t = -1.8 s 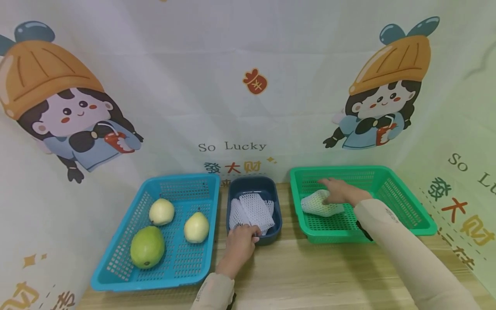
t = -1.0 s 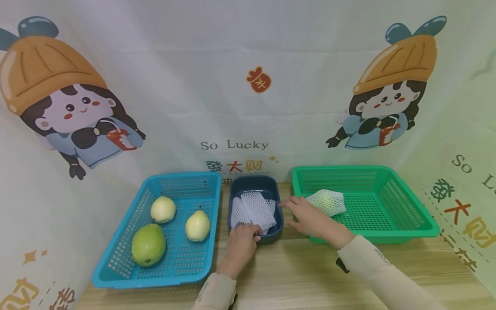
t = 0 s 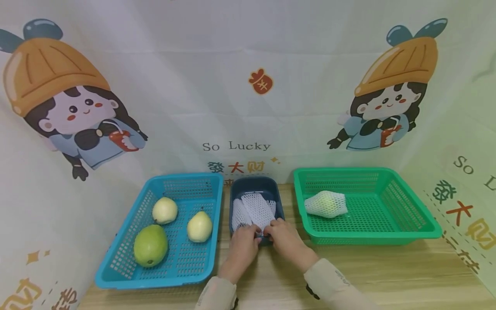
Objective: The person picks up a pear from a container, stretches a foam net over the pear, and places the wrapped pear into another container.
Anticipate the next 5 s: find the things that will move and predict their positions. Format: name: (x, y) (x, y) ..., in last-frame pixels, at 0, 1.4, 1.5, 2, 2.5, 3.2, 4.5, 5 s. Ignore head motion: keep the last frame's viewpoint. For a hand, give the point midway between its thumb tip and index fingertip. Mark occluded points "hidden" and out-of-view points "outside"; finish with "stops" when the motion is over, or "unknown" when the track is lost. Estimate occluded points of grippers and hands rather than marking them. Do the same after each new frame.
yellow pear: (199, 226) (199, 226) (199, 226) (199, 226) (200, 227) (200, 227) (206, 203) (228, 205)
left hand: (254, 229) (214, 194) (210, 194) (197, 203) (199, 214) (202, 218) (206, 193) (227, 197)

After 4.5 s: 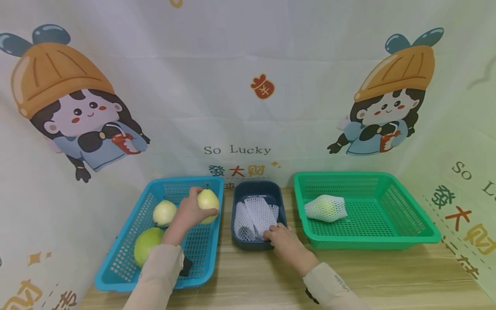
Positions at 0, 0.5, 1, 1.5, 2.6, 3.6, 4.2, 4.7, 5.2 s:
yellow pear: (207, 205) (229, 208) (252, 232) (261, 257) (263, 276) stops
left hand: (206, 196) (228, 200) (249, 224) (257, 249) (259, 268) (228, 251) (206, 269) (204, 271) unknown
right hand: (262, 235) (262, 235) (263, 235) (262, 236) (263, 235) (262, 235) (262, 235) (262, 236) (259, 218)

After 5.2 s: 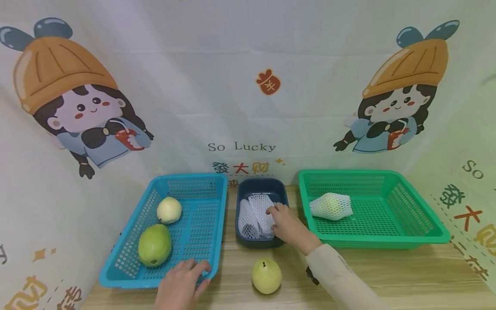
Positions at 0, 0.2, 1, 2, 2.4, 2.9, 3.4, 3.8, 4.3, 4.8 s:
white foam net sleeve: (263, 212) (262, 212) (264, 211) (274, 209) (281, 225) (274, 247) (272, 246) (270, 252) stops
right hand: (263, 216) (263, 216) (266, 209) (278, 200) (283, 212) (276, 229) (272, 231) (268, 236) (272, 229) (274, 227)

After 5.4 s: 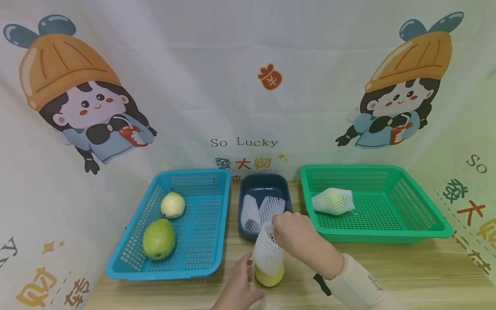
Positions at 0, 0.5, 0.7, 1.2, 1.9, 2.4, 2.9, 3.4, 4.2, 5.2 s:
left hand: (253, 263) (261, 259) (263, 258) (262, 255) (264, 257) (264, 257) (263, 260) (262, 260) (262, 260) (256, 262)
right hand: (271, 225) (268, 226) (267, 228) (253, 228) (253, 251) (258, 251) (259, 253) (259, 262) (261, 260) (262, 254)

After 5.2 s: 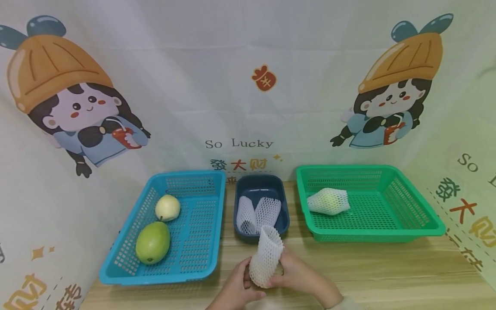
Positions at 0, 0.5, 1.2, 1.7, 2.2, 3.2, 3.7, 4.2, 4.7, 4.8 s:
yellow pear: (263, 270) (262, 271) (269, 263) (272, 265) (282, 269) (281, 266) stops
white foam net sleeve: (266, 257) (267, 257) (289, 246) (296, 251) (306, 254) (302, 258) (283, 258) (269, 263) (275, 263) (278, 260)
left hand: (252, 264) (252, 265) (255, 255) (256, 256) (266, 260) (265, 258) (259, 251) (259, 248) (261, 250) (263, 252)
right hand: (259, 255) (256, 261) (267, 254) (275, 241) (283, 239) (277, 245) (274, 252) (282, 247) (286, 258) (289, 258)

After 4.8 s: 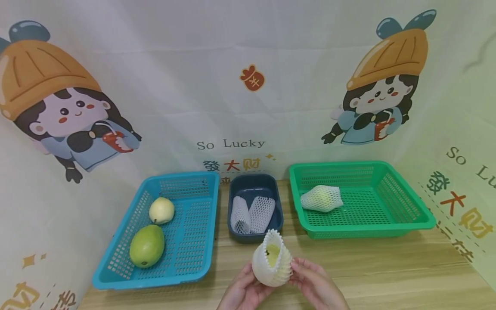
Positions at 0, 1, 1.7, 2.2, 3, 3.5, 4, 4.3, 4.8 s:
white foam net sleeve: (272, 259) (276, 254) (269, 263) (283, 265) (278, 256) (270, 260) (269, 262) (268, 266) (272, 266)
right hand: (282, 256) (284, 258) (279, 260) (288, 247) (285, 249) (281, 256) (282, 257) (281, 260) (279, 268)

